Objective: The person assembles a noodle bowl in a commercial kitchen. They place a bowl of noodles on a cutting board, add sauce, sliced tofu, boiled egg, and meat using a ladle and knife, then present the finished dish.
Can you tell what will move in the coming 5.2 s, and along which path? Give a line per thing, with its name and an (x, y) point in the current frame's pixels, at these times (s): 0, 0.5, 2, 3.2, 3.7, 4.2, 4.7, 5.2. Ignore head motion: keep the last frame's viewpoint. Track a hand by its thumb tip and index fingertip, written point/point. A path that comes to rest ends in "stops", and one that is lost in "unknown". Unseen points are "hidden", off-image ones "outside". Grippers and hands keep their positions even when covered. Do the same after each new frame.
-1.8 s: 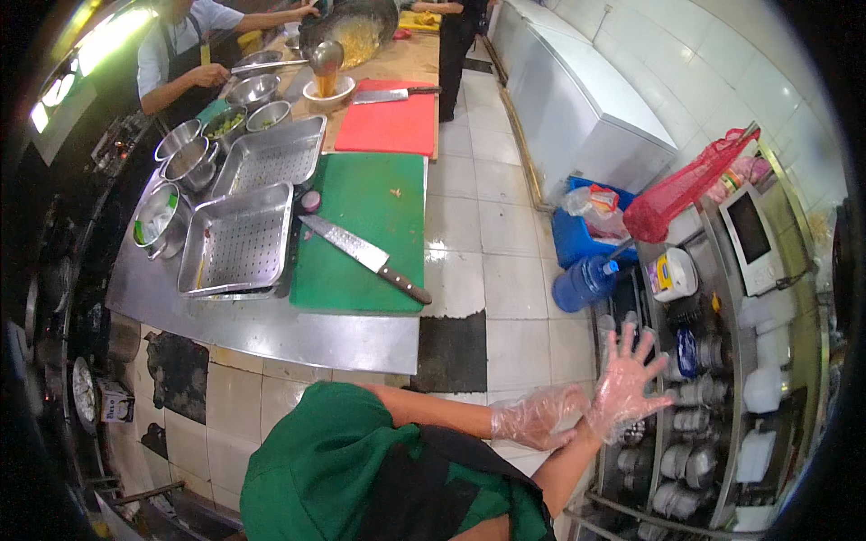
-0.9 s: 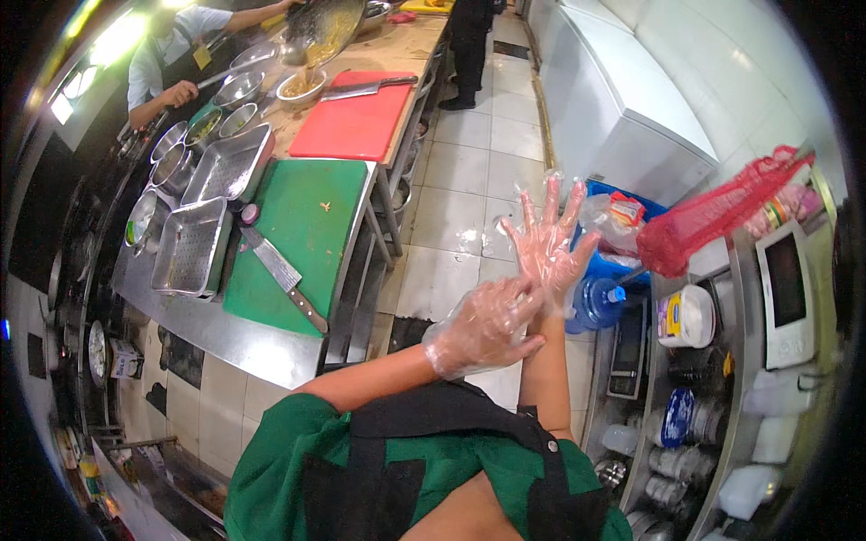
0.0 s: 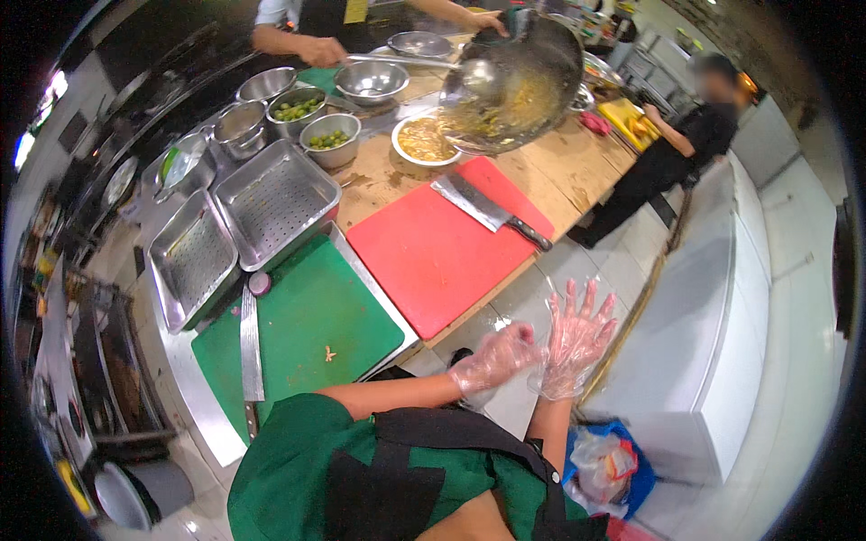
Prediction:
white bowl of noodle soup: (426, 139) (426, 139) (428, 154) (394, 223) (303, 441) (237, 472) (197, 476) (166, 512)
left hand: (539, 359)/(530, 334) (596, 308)/(592, 290) (380, 177)/(393, 166) unknown
right hand: (618, 322)/(610, 291) (606, 203)/(560, 166) (472, 125)/(448, 133) (433, 134)/(393, 164) (288, 320)/(277, 364) (200, 380)/(211, 414) (160, 393)/(174, 424) (134, 444)/(148, 464)

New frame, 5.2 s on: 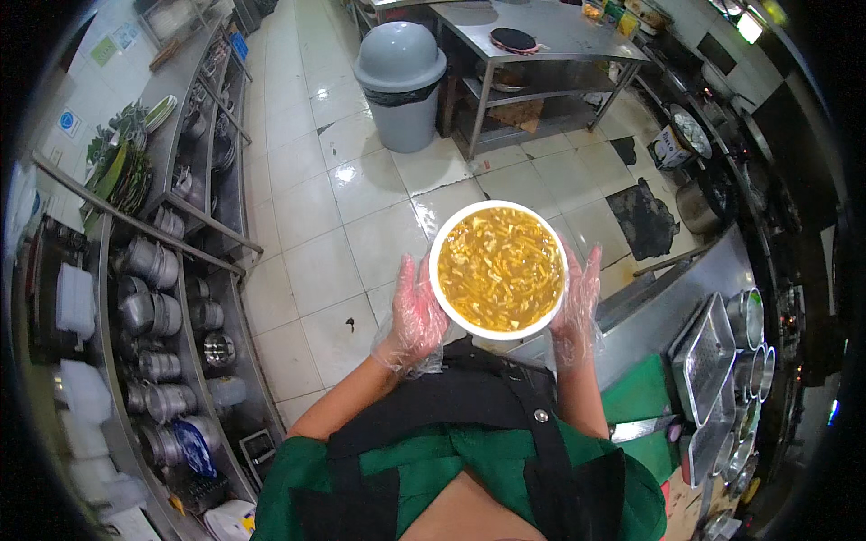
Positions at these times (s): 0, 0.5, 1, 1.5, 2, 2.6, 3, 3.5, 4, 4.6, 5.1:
white bowl of noodle soup: (498, 269) (367, 97) (317, 34) (309, 6) outside outside outside stops
left hand: (402, 255)/(450, 245) (301, 113)/(344, 114) (276, 53)/(305, 54) (277, 19)/(300, 22) outside/(323, 1) outside unknown
right hand: (598, 250)/(548, 235) (459, 83)/(420, 89) (380, 18)/(357, 31) outside/(344, 7) outside outside outside outside outside/(411, 7) outside outside

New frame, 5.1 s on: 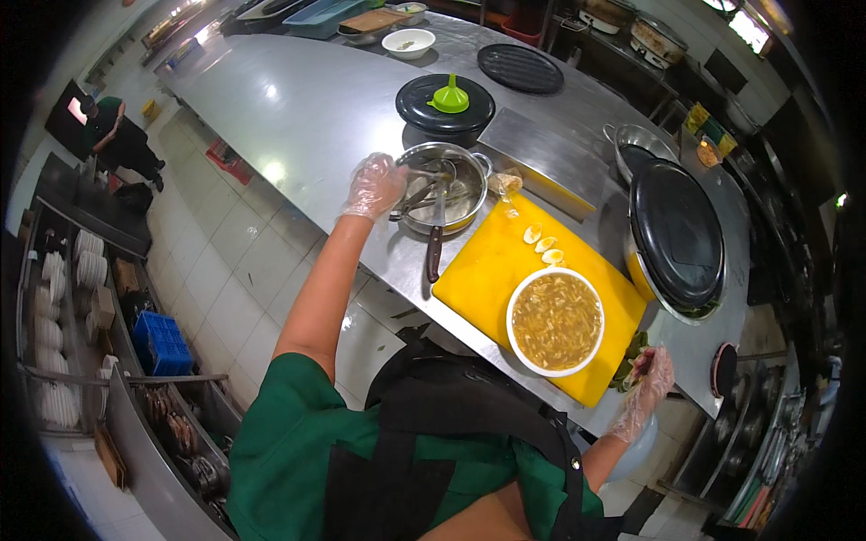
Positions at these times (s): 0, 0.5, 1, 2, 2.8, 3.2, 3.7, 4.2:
metal ladle: (419, 193) (422, 190) (423, 182) (427, 186) (420, 182) (413, 186) (358, 188) (363, 168)
knife with dark wooden handle: (438, 227) (438, 227) (438, 227) (438, 227) (438, 227) (445, 261) hidden hidden
left hand: (405, 174)/(391, 176) (410, 201)/(398, 196) (412, 163)/(400, 185) (413, 189)/(406, 180) (400, 176)/(395, 175) (383, 185)/(381, 190) (333, 213)/(334, 220) (348, 204)/(347, 202)
right hand: (663, 346)/(648, 352) (637, 330)/(624, 339) (641, 341)/(628, 349) (635, 329)/(624, 337) (629, 321)/(621, 327) (417, 303)/(441, 285) (469, 315)/(478, 311) (485, 237)/(490, 215)

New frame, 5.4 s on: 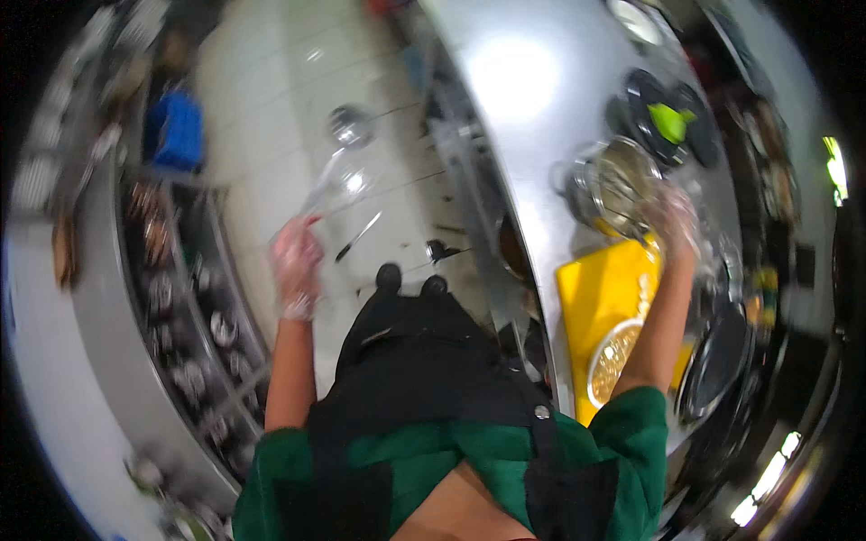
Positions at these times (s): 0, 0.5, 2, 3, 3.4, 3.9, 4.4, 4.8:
metal ladle: (336, 156) (414, 194) (447, 233) (477, 259) (480, 245) (445, 141) (396, 38) outside
knife with dark wooden handle: (359, 237) (359, 237) (362, 227) (589, 191) (607, 201) hidden hidden hidden
left hand: (300, 219)/(315, 218) (392, 264)/(400, 267) (350, 253)/(346, 255) (589, 210)/(594, 200) (604, 237)/(602, 194) (329, 67)/(342, 71) (283, 20)/(290, 24) (262, 145)/(259, 157)
right hand: (644, 201)/(649, 186) (396, 226)/(390, 234) (448, 253)/(447, 259) (476, 278)/(475, 279) (484, 266)/(480, 265) (456, 169)/(453, 171) (405, 54)/(405, 56) outside

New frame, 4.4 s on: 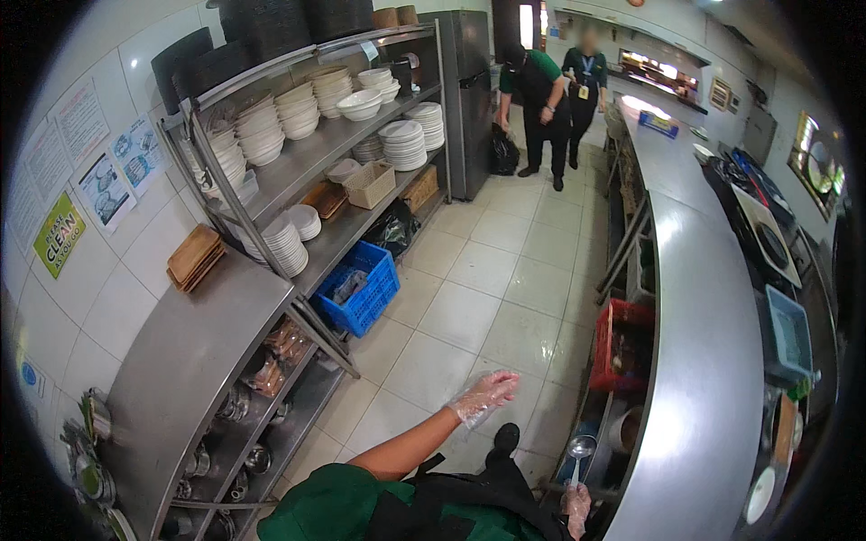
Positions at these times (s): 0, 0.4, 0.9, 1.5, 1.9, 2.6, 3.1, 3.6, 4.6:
metal ladle: (578, 460) (596, 330) (556, 257) hidden hidden (386, 496) outside hidden hidden
left hand: (509, 383)/(511, 381) (404, 422)/(393, 424) (449, 378)/(444, 383) (487, 262)/(484, 267) (505, 365)/(503, 372) (632, 511)/(623, 517) (735, 483)/(728, 491) (746, 481)/(740, 485) (752, 507)/(755, 503)
right hand: (569, 485)/(567, 484) (601, 354)/(599, 357) (573, 265)/(574, 267) (517, 226)/(516, 227) (461, 270)/(458, 274) (336, 491)/(345, 495) outside unknown

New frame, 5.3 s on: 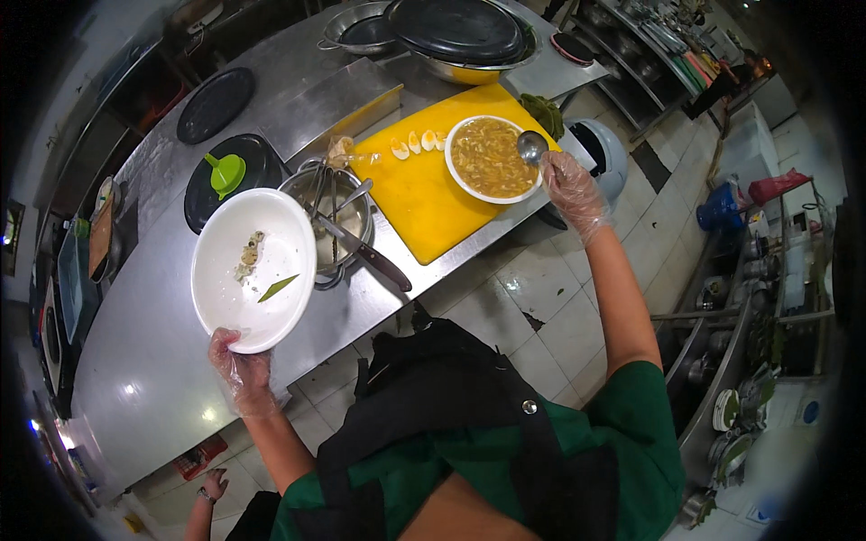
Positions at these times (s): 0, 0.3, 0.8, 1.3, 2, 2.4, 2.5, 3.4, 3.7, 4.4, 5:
metal ladle: (539, 154) (535, 169) (524, 186) (517, 193) (550, 83) (482, 148) (487, 146) (539, 165) (537, 183) (524, 184) (567, 59)
white bowl with eggshell scraps and a leaf: (254, 270) (260, 264) (284, 250) (302, 242) (438, 162) (437, 165) (435, 166) (405, 144) (403, 146) (394, 148) (411, 144)
left hand: (228, 332)/(233, 312) (234, 322)/(237, 330) (248, 303)/(259, 274) (270, 287)/(285, 264) (407, 193)/(423, 176) (410, 197)/(425, 176) (407, 197)/(422, 177) (373, 187)/(390, 160) (370, 188)/(385, 163) (360, 193)/(376, 165) (383, 176)/(394, 157)
right hand: (548, 167)/(548, 159) (545, 176)/(547, 171) (541, 180)/(536, 184) (571, 177)/(555, 186) (634, 112)/(616, 114) (505, 219)/(499, 207) (520, 196)/(522, 190) (549, 189)/(547, 182) (550, 196)/(548, 192) (562, 174)/(552, 181) (644, 78)/(625, 81)

